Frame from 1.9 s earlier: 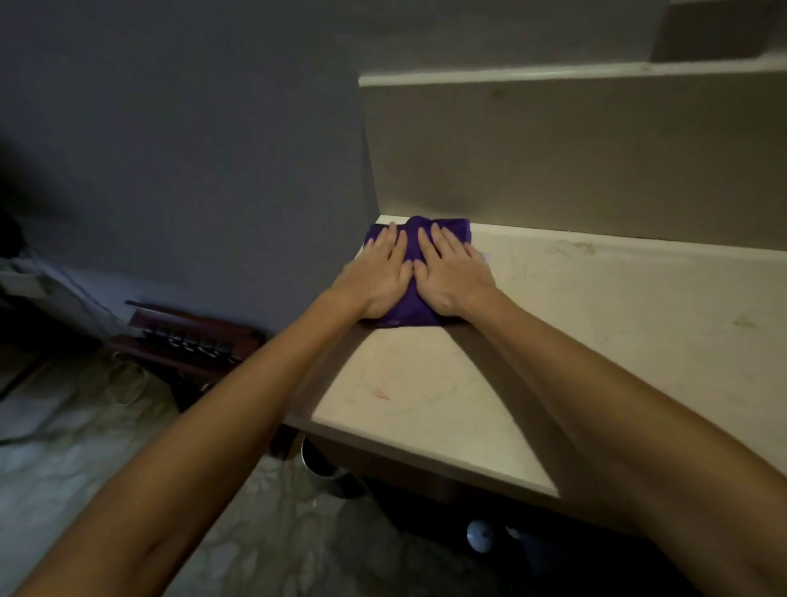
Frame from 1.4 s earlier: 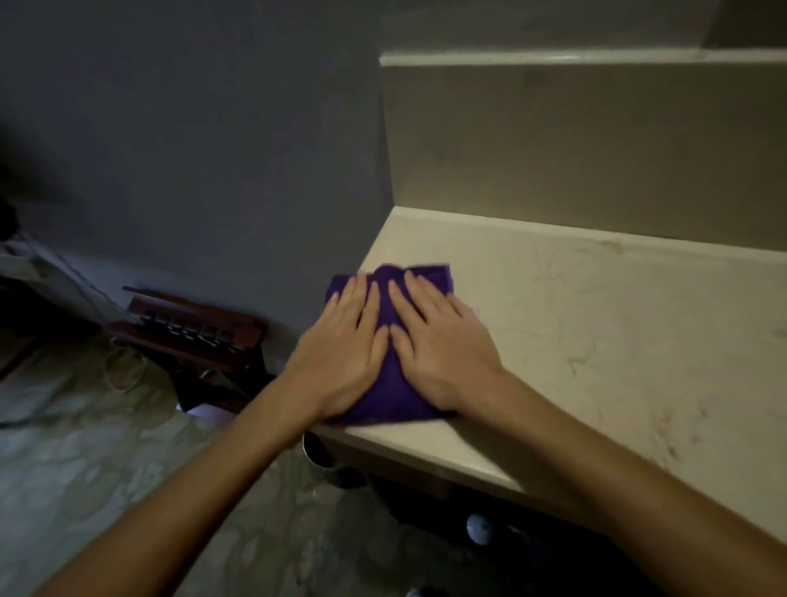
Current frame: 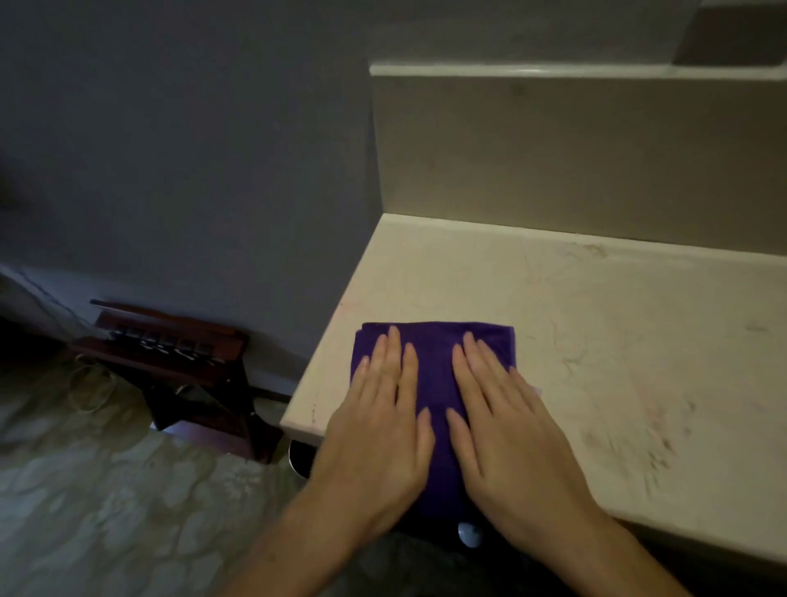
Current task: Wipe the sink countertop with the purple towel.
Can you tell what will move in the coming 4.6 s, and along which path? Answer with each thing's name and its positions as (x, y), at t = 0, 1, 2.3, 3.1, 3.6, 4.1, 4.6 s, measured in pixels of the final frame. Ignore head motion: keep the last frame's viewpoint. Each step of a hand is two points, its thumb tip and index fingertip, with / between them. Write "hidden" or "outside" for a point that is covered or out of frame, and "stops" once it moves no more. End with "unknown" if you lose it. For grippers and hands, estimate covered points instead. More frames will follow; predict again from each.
purple towel: (434, 412) (372, 330) outside outside outside (685, 432) (410, 388)
left hand: (423, 399)/(408, 334) (359, 316)/(352, 275) outside outside outside (636, 385)/(618, 328) (396, 361)/(390, 309)
right hand: (454, 407)/(455, 345) (377, 312)/(386, 275) outside outside outside (679, 393)/(676, 339) (422, 358)/(429, 312)

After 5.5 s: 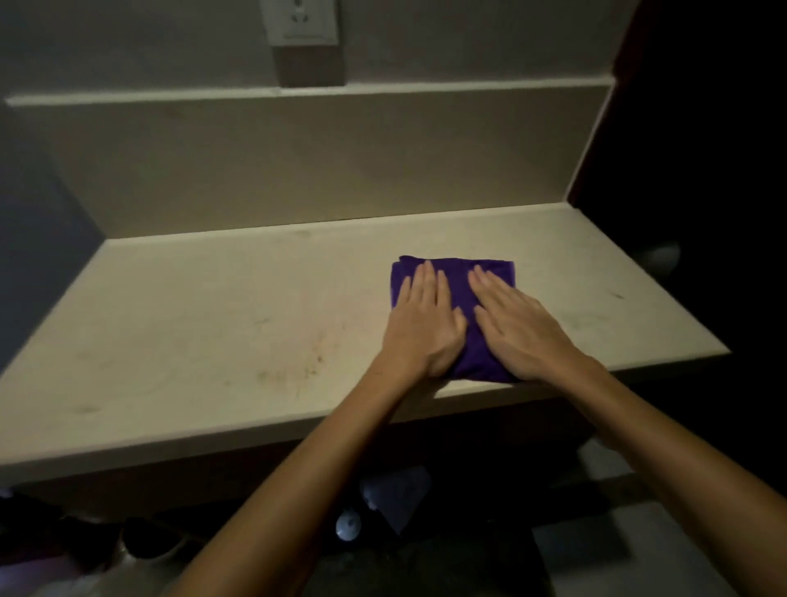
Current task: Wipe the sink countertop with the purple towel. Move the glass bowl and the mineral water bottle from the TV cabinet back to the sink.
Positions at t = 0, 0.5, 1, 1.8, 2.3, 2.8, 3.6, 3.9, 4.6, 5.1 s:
purple towel: (461, 318) (624, 296) (637, 296) (655, 302) hidden hidden hidden hidden hidden hidden
left hand: (458, 303)/(437, 268) (611, 292)/(576, 258) (618, 291)/(585, 257) (486, 304)/(476, 283) outside outside outside outside unknown
right hand: (476, 302)/(472, 269) (627, 290)/(615, 259) (640, 291)/(620, 256) (530, 291)/(508, 262) outside unknown

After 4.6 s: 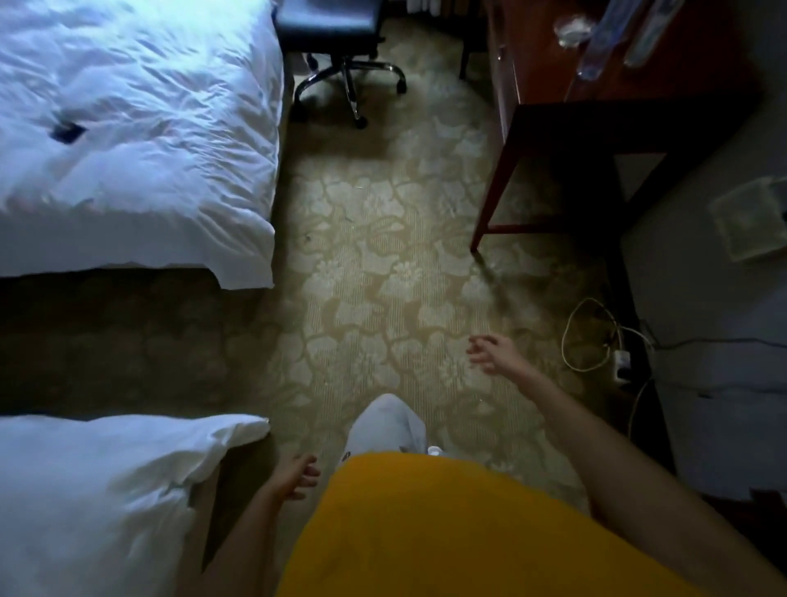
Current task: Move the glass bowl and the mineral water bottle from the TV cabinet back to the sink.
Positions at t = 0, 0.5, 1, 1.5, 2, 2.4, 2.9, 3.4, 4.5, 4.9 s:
small glass bowl: (573, 30) (573, 30) (573, 30) (573, 30) (573, 30) (570, 53) (572, 66) (566, 90) (590, 540) outside
blue-capped mineral water bottle: (606, 37) (606, 37) (606, 37) (606, 37) (606, 37) (616, 42) (597, 47) (537, 97) (496, 595) outside
right hand: (480, 344)/(471, 345) (496, 277)/(490, 281) (466, 105)/(460, 108) (524, 50)/(525, 50) (587, 24)/(616, 55) (602, 24)/(620, 51) (594, 19)/(605, 65) (547, 68)/(538, 117) (530, 563)/outside outside

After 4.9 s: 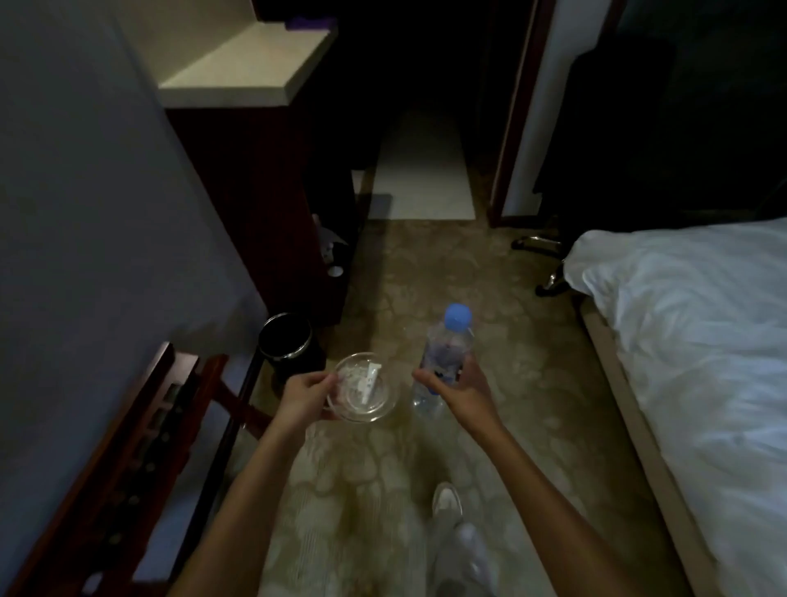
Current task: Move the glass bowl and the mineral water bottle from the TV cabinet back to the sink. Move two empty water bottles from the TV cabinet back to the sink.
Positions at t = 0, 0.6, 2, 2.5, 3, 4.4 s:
small glass bowl: (362, 386) (377, 200) (272, 33) (249, 23) (250, 21) outside
blue-capped mineral water bottle: (443, 359) (425, 144) outside outside outside outside
left hand: (335, 380)/(341, 382) (359, 188)/(364, 195) (258, 34)/(263, 35) (239, 29)/(236, 36) (236, 38)/(237, 39) (292, 27)/(288, 32)
right hand: (418, 376)/(443, 356) (412, 151)/(421, 152) outside outside outside (301, 13)/(296, 16)

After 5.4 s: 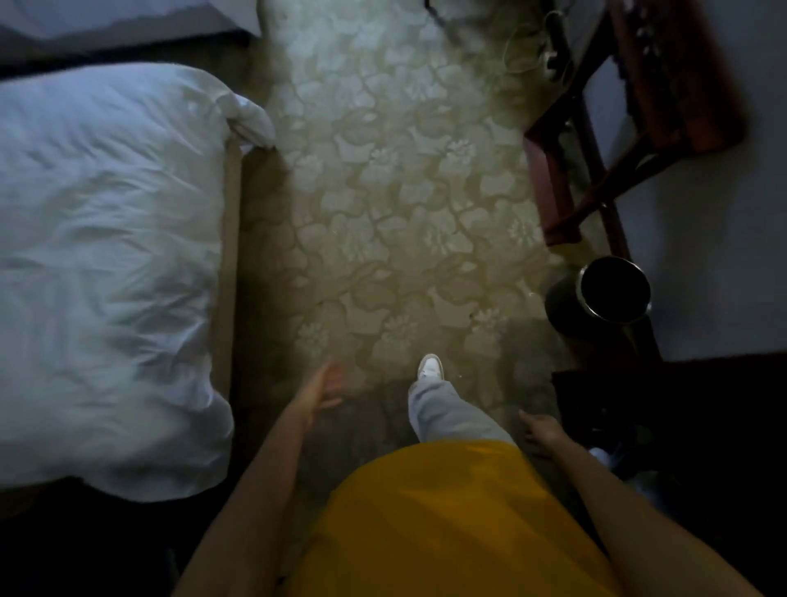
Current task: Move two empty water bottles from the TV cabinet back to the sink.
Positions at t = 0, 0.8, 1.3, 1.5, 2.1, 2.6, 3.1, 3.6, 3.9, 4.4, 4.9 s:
left hand: (331, 362)/(344, 372) (340, 120)/(347, 134) outside/(348, 19) outside/(339, 20) outside outside outside outside outside outside outside
right hand: (518, 417)/(522, 431) (501, 146)/(499, 156) outside/(475, 11) outside outside outside outside outside outside outside outside

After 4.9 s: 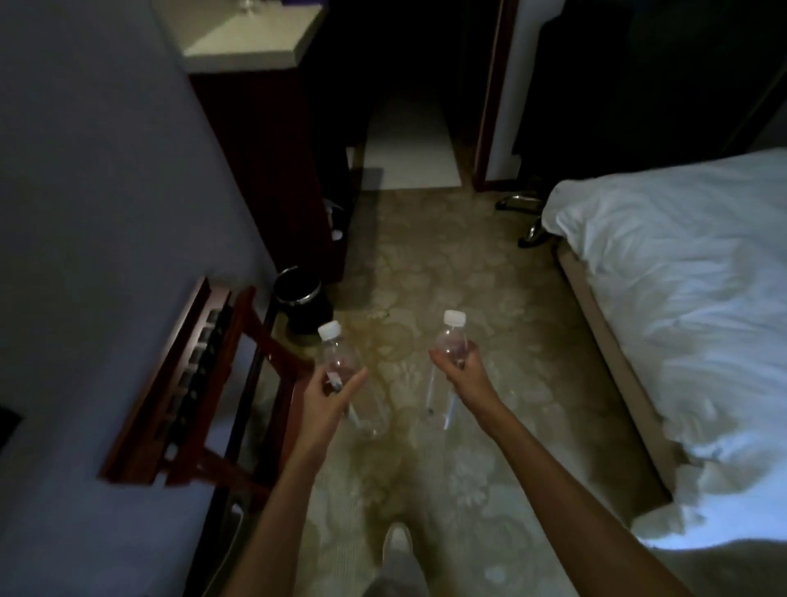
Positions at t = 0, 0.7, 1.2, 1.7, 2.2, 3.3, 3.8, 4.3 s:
empty white-capped bottle: (352, 382) (379, 170) (381, 115) (367, 46) outside outside outside outside
empty white-capped bottle: (448, 369) (440, 179) (422, 119) (392, 41) outside outside outside outside
left hand: (365, 377)/(354, 363) (389, 169)/(377, 164) (387, 111)/(377, 113) (372, 42)/(361, 42) outside outside outside outside
right hand: (431, 351)/(444, 340) (430, 155)/(442, 156) (412, 97)/(420, 102) (386, 23)/(392, 25) outside outside outside outside

